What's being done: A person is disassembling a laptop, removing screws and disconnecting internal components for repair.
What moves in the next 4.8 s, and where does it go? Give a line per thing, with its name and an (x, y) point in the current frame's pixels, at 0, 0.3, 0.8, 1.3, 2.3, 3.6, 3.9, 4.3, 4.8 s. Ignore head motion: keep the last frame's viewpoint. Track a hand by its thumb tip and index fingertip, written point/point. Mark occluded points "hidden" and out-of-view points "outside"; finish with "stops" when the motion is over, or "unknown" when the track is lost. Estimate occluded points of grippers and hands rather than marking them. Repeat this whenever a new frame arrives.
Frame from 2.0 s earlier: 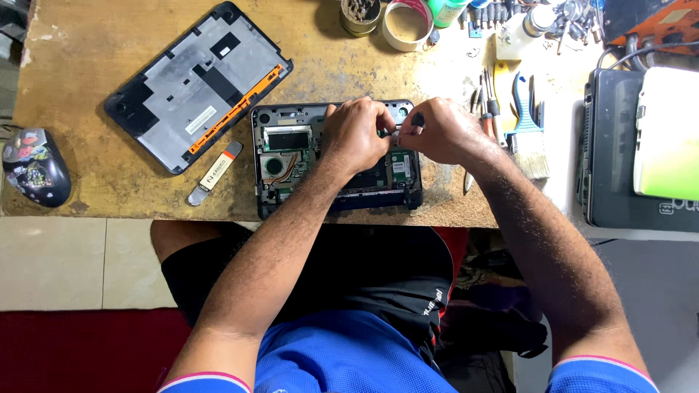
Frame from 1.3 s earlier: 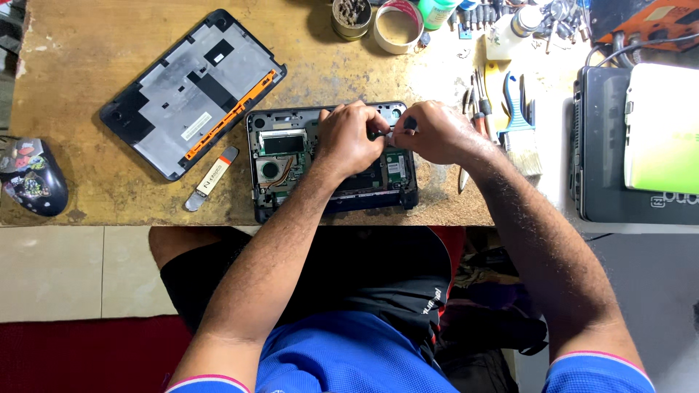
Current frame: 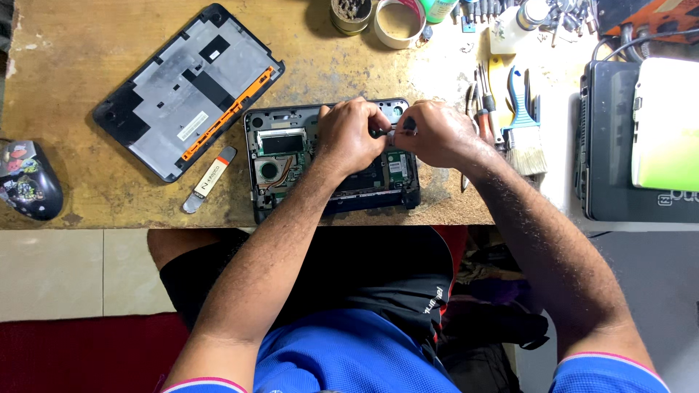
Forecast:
black and silver precision screwdriver: (407, 126) (410, 125) (419, 126) (416, 125) (412, 127) (413, 127) (412, 128) (410, 129) (434, 123)
right hand: (393, 141)/(402, 138) (392, 143)/(401, 138) (398, 142)/(402, 139) (394, 140)/(404, 138) (392, 141)/(403, 139) (394, 143)/(402, 139) (394, 142)/(402, 139) (393, 142)/(404, 141) (410, 135)/(410, 131)

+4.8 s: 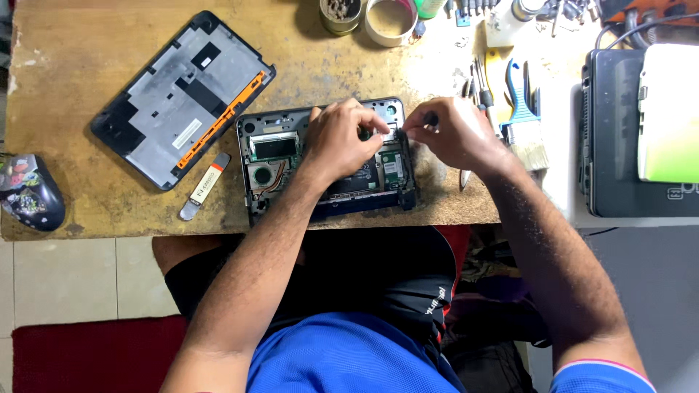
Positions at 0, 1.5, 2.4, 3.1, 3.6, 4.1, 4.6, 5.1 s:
black and silver precision screwdriver: (428, 122) (422, 117) (472, 73) (323, 106) (324, 114) (309, 131) (295, 126) (297, 128)
left hand: (376, 141)/(382, 136) (380, 154)/(384, 150) (184, 117)/(191, 110) (237, 144)/(244, 154) (278, 152)/(285, 148) (295, 159)/(293, 157) (297, 163)/(305, 158) (297, 162)/(304, 155)
right hand: (404, 136)/(404, 131) (398, 138)/(404, 133) (443, 79)/(449, 67) (315, 109)/(354, 64) (319, 109)/(349, 73) (296, 130)/(305, 111) (283, 135)/(284, 126) (288, 137)/(290, 133)

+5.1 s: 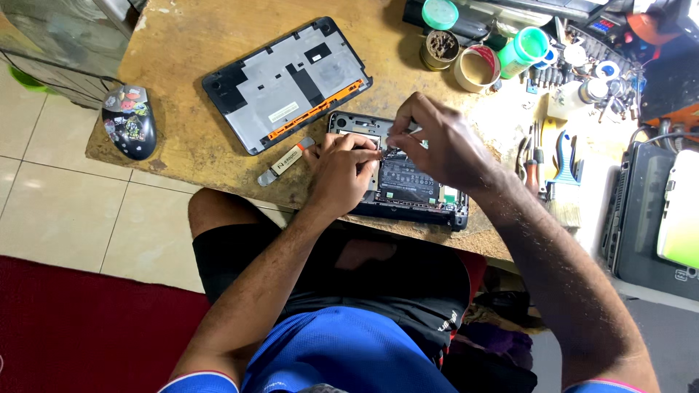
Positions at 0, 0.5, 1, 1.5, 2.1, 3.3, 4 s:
black and silver precision screwdriver: (407, 131) (414, 129) (409, 130) (406, 140) (408, 137) (407, 141) (406, 145)
left hand: (373, 162)/(382, 158) (397, 147)/(406, 127) (410, 148)/(405, 109) (404, 147)/(404, 135) (303, 107)/(310, 107) (346, 148)/(353, 160) (368, 166)/(368, 164)
right hand: (394, 136)/(402, 134) (405, 140)/(403, 115) (394, 136)/(392, 118) (397, 138)/(387, 104) (398, 149)/(384, 107) (397, 146)/(395, 126) (395, 148)/(391, 118)

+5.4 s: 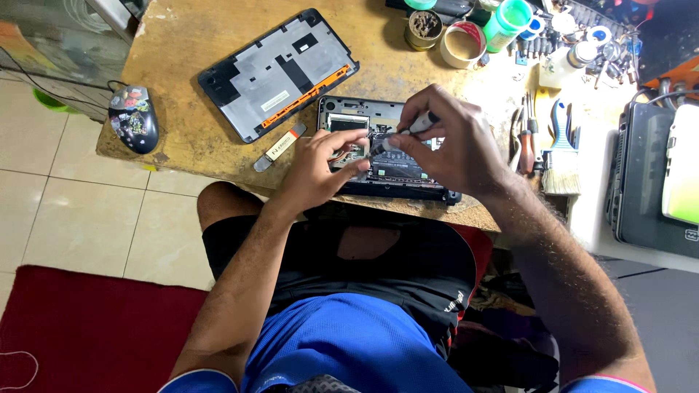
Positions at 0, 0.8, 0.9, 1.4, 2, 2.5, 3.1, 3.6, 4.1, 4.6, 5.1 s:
black and silver precision screwdriver: (404, 133) (384, 148) (383, 149) (376, 150) (371, 149) (366, 149) (370, 148) (370, 150) (374, 147) (375, 142) (376, 131)
left hand: (372, 160)/(368, 151) (351, 167)/(373, 156) (350, 167)/(373, 155) (354, 160)/(374, 151) (389, 170)/(375, 101) (392, 171)/(382, 150) (390, 164)/(372, 157) (384, 161)/(376, 165) (319, 150)/(335, 134) (313, 156)/(331, 146) (338, 162)/(350, 149)
right hand: (392, 138)/(401, 121) (383, 157)/(381, 147) (380, 159)/(377, 152) (374, 158)/(375, 148) (377, 149)/(375, 141) (377, 152)/(370, 134) (379, 156)/(366, 136) (380, 153)/(370, 142) (375, 150)/(374, 137) (377, 153)/(363, 124) (387, 153)/(360, 121)

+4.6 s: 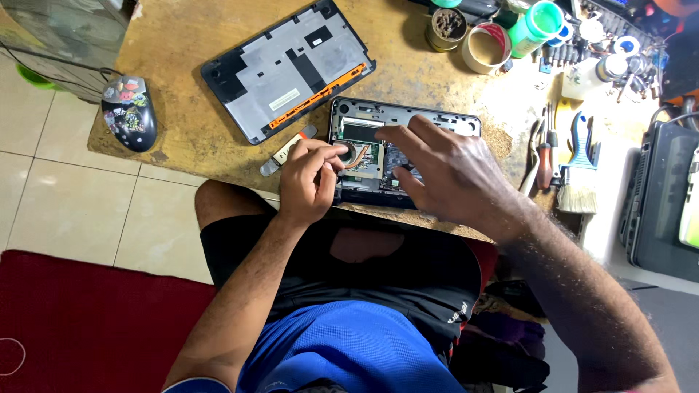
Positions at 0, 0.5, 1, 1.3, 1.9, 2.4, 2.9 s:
black and silver precision screwdriver: (406, 168) (410, 158) (399, 168) (438, 128) (459, 95) (463, 98) (463, 98)
left hand: (325, 163)/(345, 153) (351, 171)/(364, 157) (350, 174)/(361, 160) (348, 172)/(358, 155) (348, 171)/(359, 146) (339, 177)/(339, 147) (318, 146)/(321, 129)
right hand: (398, 169)/(385, 137) (409, 171)/(382, 135) (394, 172)/(387, 151) (444, 136)/(430, 131) (445, 114)/(444, 99) (356, 173)/(352, 168) (361, 170)/(361, 154)

